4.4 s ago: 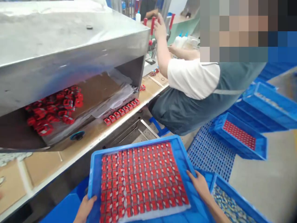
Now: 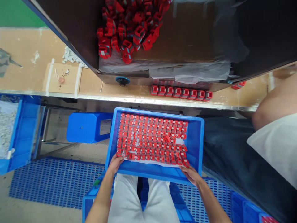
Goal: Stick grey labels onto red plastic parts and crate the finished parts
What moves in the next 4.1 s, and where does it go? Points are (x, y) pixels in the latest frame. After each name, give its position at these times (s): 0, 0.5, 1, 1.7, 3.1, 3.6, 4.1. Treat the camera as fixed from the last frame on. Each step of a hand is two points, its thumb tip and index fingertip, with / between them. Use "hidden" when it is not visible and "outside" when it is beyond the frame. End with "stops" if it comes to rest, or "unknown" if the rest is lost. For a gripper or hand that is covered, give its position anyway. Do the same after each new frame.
white liner sheet: (152, 142) (152, 141) (153, 141) (150, 140) (143, 135) (146, 140) (150, 137)
left hand: (127, 153)/(124, 151) (130, 151)/(128, 147) (126, 142)/(123, 139) (128, 149)/(127, 149) unknown
right hand: (179, 167)/(180, 163) (179, 162)/(181, 160) (187, 153)/(189, 152) (170, 159)/(171, 159) (157, 152)/(156, 152) (160, 153)/(159, 159) (171, 145)/(167, 147)

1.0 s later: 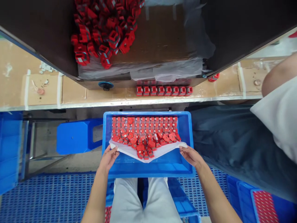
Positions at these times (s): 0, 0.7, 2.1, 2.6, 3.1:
white liner sheet: (146, 141) (144, 140) (137, 137) (140, 141) (143, 138)
left hand: (119, 147)/(116, 144) (123, 152)/(122, 154) unknown
right hand: (178, 147)/(181, 146) (164, 156)/(166, 156) (152, 151)/(152, 151) (155, 151)/(154, 157) (163, 142)/(160, 145)

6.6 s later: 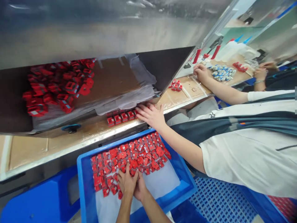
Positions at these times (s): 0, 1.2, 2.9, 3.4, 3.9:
handful of red plastic parts: (132, 171) (131, 176) (133, 178) (127, 86) hidden
left hand: (135, 170)/(128, 165) (129, 172)/(126, 170) (129, 177)/(127, 171) unknown
right hand: (153, 114)/(142, 116) (169, 105)/(154, 104) (137, 174)/(136, 168) (131, 79)/(130, 76) (128, 126)/(124, 119)

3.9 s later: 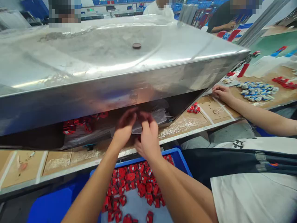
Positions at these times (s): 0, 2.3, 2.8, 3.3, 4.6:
handful of red plastic parts: hidden hidden (135, 187) (137, 199) (136, 212)

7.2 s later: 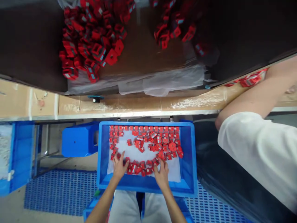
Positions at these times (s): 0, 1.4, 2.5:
handful of red plastic parts: (140, 167) (135, 165) (138, 165)
left hand: (129, 157)/(125, 151) (128, 162)/(128, 159) (135, 162)/(137, 158)
right hand: (155, 163)/(157, 158) (143, 164)/(144, 157) (141, 164)/(141, 160)

